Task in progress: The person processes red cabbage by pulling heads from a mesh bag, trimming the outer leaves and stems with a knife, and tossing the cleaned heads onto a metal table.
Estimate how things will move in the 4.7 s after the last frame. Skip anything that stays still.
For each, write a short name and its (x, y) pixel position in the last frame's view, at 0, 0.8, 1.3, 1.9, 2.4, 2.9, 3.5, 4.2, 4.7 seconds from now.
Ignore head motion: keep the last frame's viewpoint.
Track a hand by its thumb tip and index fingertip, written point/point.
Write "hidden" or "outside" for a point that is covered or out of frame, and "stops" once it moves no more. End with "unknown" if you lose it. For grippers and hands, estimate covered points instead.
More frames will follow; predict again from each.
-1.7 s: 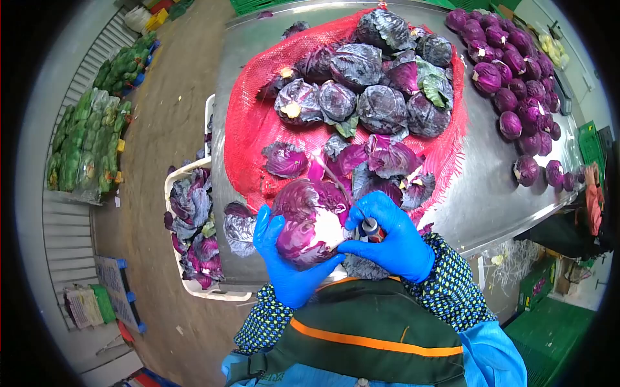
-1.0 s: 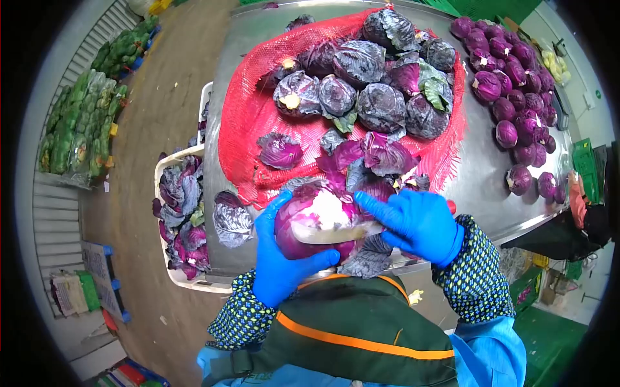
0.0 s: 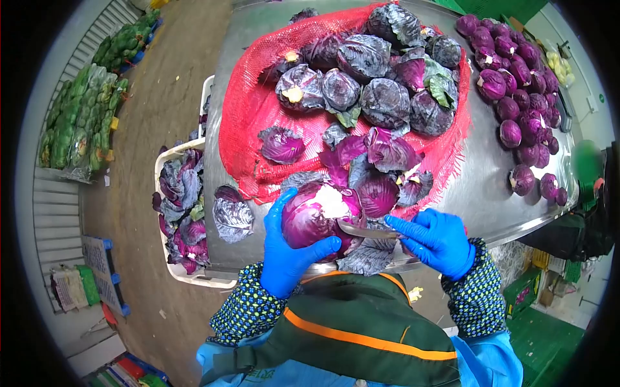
curved knife with red handle: (386, 233) (365, 208) (395, 192) (456, 190) (415, 236) (413, 215) (421, 212) (484, 235) (538, 166)
red cabbage head: (322, 219) (319, 209) (309, 204) (282, 221) (297, 207) (325, 232) (297, 223) (497, 204) (564, 134)
crinkled purple cabbage leaf: hidden hidden (356, 201) (419, 175) (415, 139) stops
left hand: (336, 244)/(293, 191) (336, 238)/(296, 196) (334, 243)/(271, 199) (322, 256)/(335, 235) (307, 215)/(338, 212) (309, 258)/(309, 189) (300, 218)/(300, 193) (324, 117)/(310, 109) (285, 91)/(292, 96)
right hand: (402, 244)/(388, 219) (345, 236)/(343, 225) (369, 202)/(372, 198) (463, 191)/(447, 177) (379, 251)/(374, 237) (377, 241)/(372, 211) (411, 222)/(405, 206) (511, 210)/(505, 193) (559, 157)/(553, 149)

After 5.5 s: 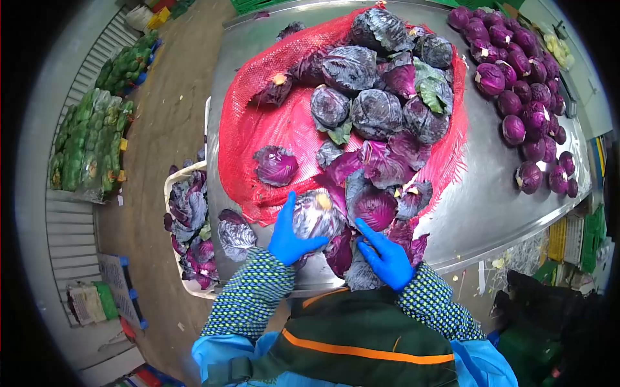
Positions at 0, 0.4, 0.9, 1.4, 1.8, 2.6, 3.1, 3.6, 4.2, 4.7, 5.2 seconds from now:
curved knife with red handle: hidden hidden (376, 206) (392, 216) (381, 222) (391, 171) (396, 242) (384, 259) (407, 230) (390, 245) (375, 229)
red cabbage head: (318, 216) (330, 213) (324, 218) (353, 233) (361, 233) (356, 253) (354, 259) (361, 257) (346, 256) (345, 246) (354, 244)
round purple cabbage leaf: hidden hidden hidden hidden hidden hidden hidden hidden (389, 245) (435, 237) (435, 237)
left hand: (327, 244)/(300, 197) (347, 233)/(314, 192) (325, 230)/(300, 191) (366, 259)/(342, 212) (377, 254)/(351, 213) (355, 281)/(365, 243) (355, 274)/(355, 230) (374, 277)/(357, 238) (344, 280)/(335, 233) (351, 268)/(341, 219) (363, 260)/(346, 225)
right hand: (362, 249)/(363, 220) (358, 233)/(365, 225) (372, 222)/(377, 211) (386, 237)/(389, 220) (387, 247)/(386, 227) (377, 187)/(381, 174) (387, 256)/(390, 238) (392, 286)/(392, 266) (400, 237)/(400, 226) (384, 254)/(385, 236) (382, 254)/(380, 232)

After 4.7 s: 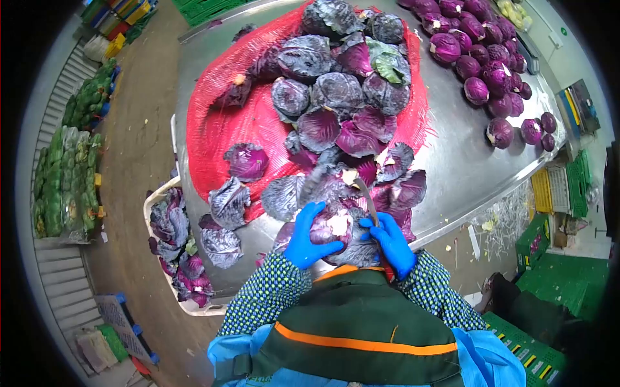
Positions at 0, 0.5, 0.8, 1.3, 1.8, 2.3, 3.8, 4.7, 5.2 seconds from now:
curved knife with red handle: (374, 218) (355, 204) (348, 195) (351, 193) (363, 205) (341, 193) (386, 205) (343, 204) (360, 198)
red cabbage head: (329, 228) (340, 224) (327, 226) (334, 245) (344, 245) (330, 224) (325, 230) (325, 232) (311, 216)
left hand: (340, 248)/(320, 201) (350, 238)/(326, 206) (337, 240)/(312, 207) (340, 274)/(327, 226) (347, 279)/(337, 223) (339, 243)/(318, 205) (338, 250)/(309, 212) (338, 249)/(310, 213) (332, 248)/(306, 221)
right hand: (371, 228)/(367, 210) (368, 228)/(362, 206) (351, 208)/(347, 201) (351, 217)/(353, 199) (363, 217)/(359, 198) (349, 207)/(344, 191) (377, 220)/(380, 212) (335, 218)/(348, 191) (345, 226)/(342, 202)

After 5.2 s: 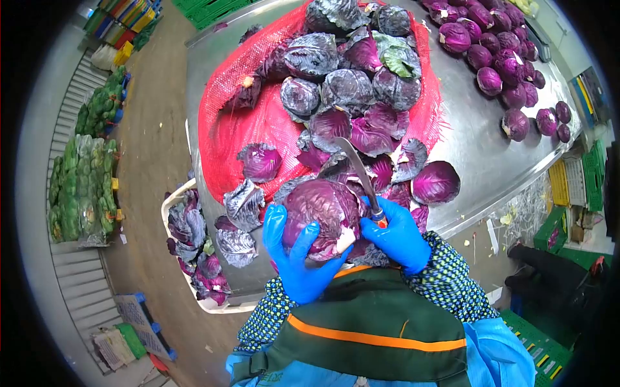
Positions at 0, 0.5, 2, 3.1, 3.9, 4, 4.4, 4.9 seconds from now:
curved knife with red handle: (371, 198) (373, 201) (375, 195) hidden (352, 197) (363, 192) (386, 178) (384, 195)
red cabbage head: (321, 219) (321, 233) (320, 228) (292, 204) (322, 208) (320, 208) (304, 219) (330, 219)
left hand: (343, 249)/(313, 225) (288, 227)/(313, 199) (342, 254)/(294, 212) (319, 220)/(266, 196) (335, 235)/(284, 206) (336, 238)/(285, 210) (322, 241)/(268, 209) (330, 271)/(276, 186)
right hand: (356, 228)/(353, 203) (376, 194)/(357, 189) (366, 198)/(364, 184) (358, 229)/(355, 212) (345, 209)/(343, 194) (344, 212)/(341, 196) (369, 199)/(373, 187) (361, 235)/(352, 183)

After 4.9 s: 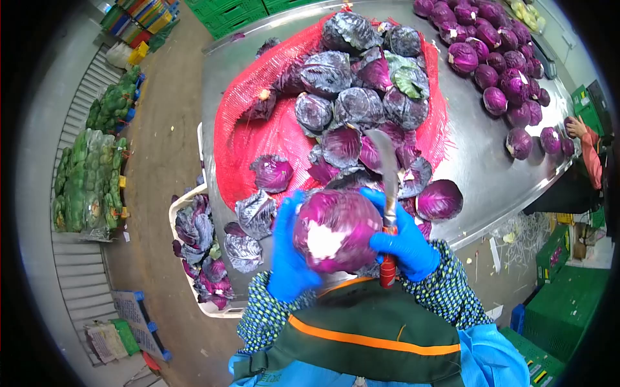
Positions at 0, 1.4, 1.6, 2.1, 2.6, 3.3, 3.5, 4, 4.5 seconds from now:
curved knife with red handle: (389, 208) (489, 207) (529, 151) (499, 137) (427, 210) (398, 89) (397, 86) (368, 221) (364, 220)
red cabbage head: (337, 230) (482, 172) (529, 131) (519, 143) stops
small red cabbage with green leaf: (313, 112) (313, 112) (308, 117) (302, 130) (186, 276) hidden hidden hidden hidden
red cabbage head: (325, 74) (325, 74) (325, 74) (325, 74) (325, 74) (324, 80) (305, 99) (332, 221) (337, 212)
round purple cabbage leaf: (439, 200) (439, 200) (439, 200) (439, 200) (399, 212) hidden hidden hidden hidden
left hand: (337, 275)/(291, 195) (332, 138)/(317, 123) (314, 102)/(290, 115) (292, 134)/(289, 121) (213, 273)/(224, 265) (309, 71)/(324, 73) (293, 103)/(296, 91) (351, 247)/(332, 203) (357, 230)/(327, 191)
right hand: (367, 244)/(360, 196) (507, 175)/(491, 167) (545, 130)/(536, 125) (502, 119)/(490, 117) (419, 226)/(422, 203) (389, 93)/(384, 89) (384, 89)/(385, 86) (377, 239)/(372, 208) (370, 236)/(376, 232)

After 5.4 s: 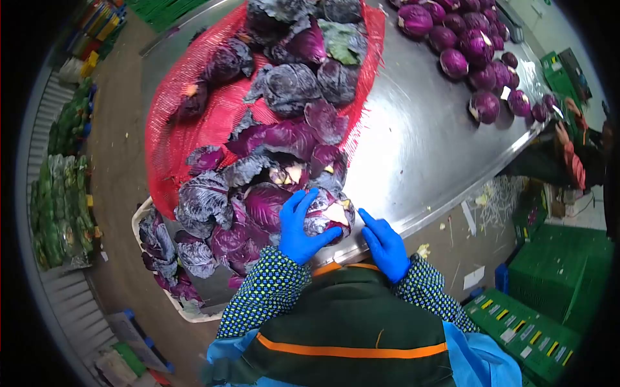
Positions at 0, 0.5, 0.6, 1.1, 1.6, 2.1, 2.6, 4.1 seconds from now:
curved knife with red handle: (342, 197) (363, 191) (359, 195) (414, 165) (340, 214) (339, 210) (348, 184) (409, 176)
red cabbage head: (325, 214) (323, 216) (313, 219) (323, 235) (320, 221) (320, 220) (307, 231) (240, 217)
left hand: (335, 232)/(313, 193) (332, 238)/(310, 195) (301, 233)/(288, 199) (333, 257)/(305, 212) (332, 246)/(304, 200) (334, 243)/(303, 200) (311, 264)/(280, 208) (206, 249)/(235, 208)
right hand: (366, 231)/(364, 209) (352, 199)/(351, 197) (350, 205)/(349, 209) (394, 168)/(399, 152) (362, 236)/(352, 217) (360, 230)/(349, 212) (335, 201)/(335, 196) (386, 174)/(395, 142)

